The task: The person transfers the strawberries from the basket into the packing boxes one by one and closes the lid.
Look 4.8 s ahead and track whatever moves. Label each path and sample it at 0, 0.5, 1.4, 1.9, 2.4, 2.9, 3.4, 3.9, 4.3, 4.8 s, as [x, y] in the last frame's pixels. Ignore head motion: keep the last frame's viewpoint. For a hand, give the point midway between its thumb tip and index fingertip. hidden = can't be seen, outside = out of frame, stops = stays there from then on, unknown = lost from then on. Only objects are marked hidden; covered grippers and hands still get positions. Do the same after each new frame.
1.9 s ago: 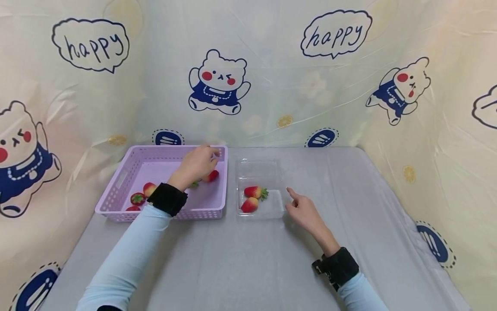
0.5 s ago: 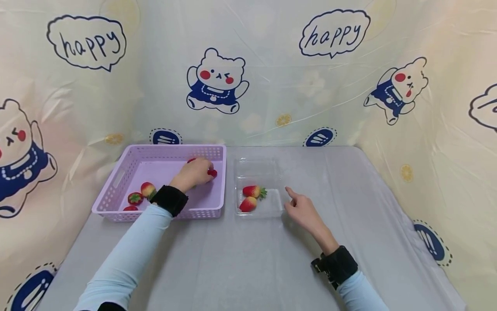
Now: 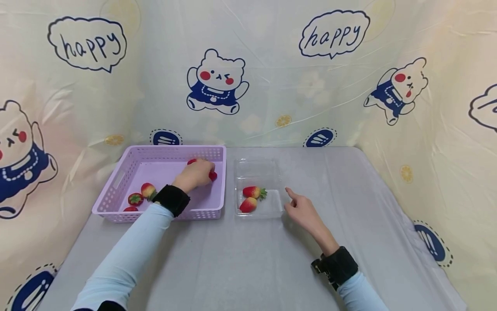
red and yellow strawberry: [211, 175] [211, 177] [211, 176] [212, 172] [210, 169] [212, 168] [218, 167] [224, 168] [233, 173] [243, 181]
left hand: [204, 178] [204, 178] [205, 176] [206, 174] [203, 170] [204, 169] [211, 169] [218, 170] [229, 175] [237, 183]

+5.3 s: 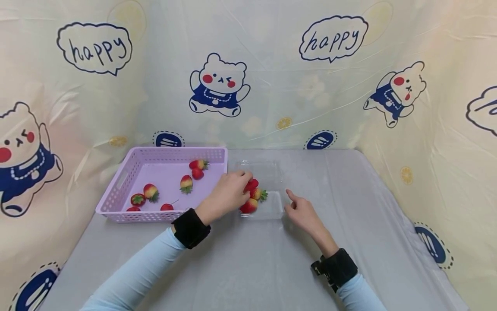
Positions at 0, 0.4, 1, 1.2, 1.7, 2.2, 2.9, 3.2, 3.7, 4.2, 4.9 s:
red and yellow strawberry: [251, 185] [256, 187] [259, 192] [261, 193] [265, 196] [268, 200] stops
left hand: [244, 188] [249, 190] [253, 194] [253, 195] [258, 199] [262, 202] stops

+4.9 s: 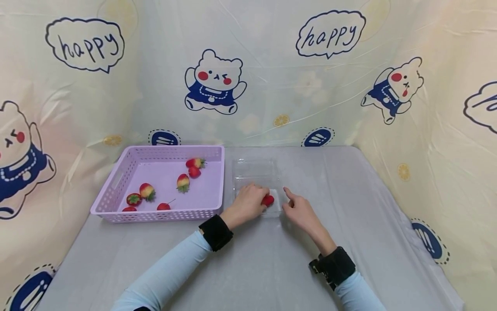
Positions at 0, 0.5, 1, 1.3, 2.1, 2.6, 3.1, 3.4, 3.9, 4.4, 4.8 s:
left hand: [260, 203] [260, 203] [260, 200] [260, 196] [261, 188] [259, 182] [255, 176] [249, 170] [240, 160] [223, 154] [211, 152]

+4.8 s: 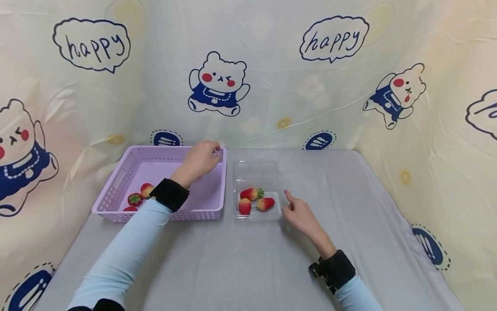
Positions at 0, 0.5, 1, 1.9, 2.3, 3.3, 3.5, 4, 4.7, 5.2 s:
left hand: [214, 153] [201, 154] [195, 159] [192, 170] stops

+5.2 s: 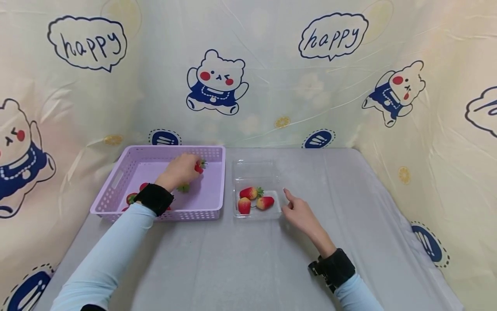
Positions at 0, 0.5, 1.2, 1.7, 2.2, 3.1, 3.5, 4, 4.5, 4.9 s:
small red strawberry: [198, 168] [199, 168] [201, 166] [206, 165] [210, 166] [223, 174] [229, 180] [236, 188] [242, 193] [248, 197]
left hand: [193, 172] [193, 171] [195, 168] [199, 166] [205, 166] [219, 175] [226, 182] [232, 190] [239, 195] [243, 200]

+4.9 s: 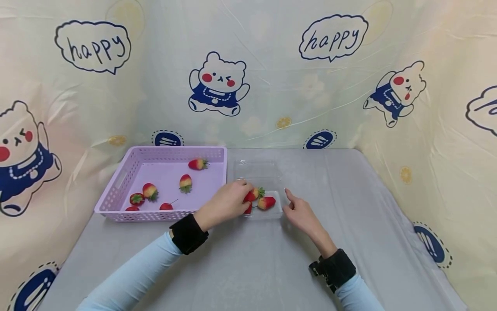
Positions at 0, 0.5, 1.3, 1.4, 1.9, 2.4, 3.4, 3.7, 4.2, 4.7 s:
small red strawberry: [249, 197] [253, 200] [257, 205] stops
left hand: [245, 200] [249, 202] [253, 208] [254, 208] [255, 208] [253, 209] [251, 207] [250, 207] [250, 203] [250, 196]

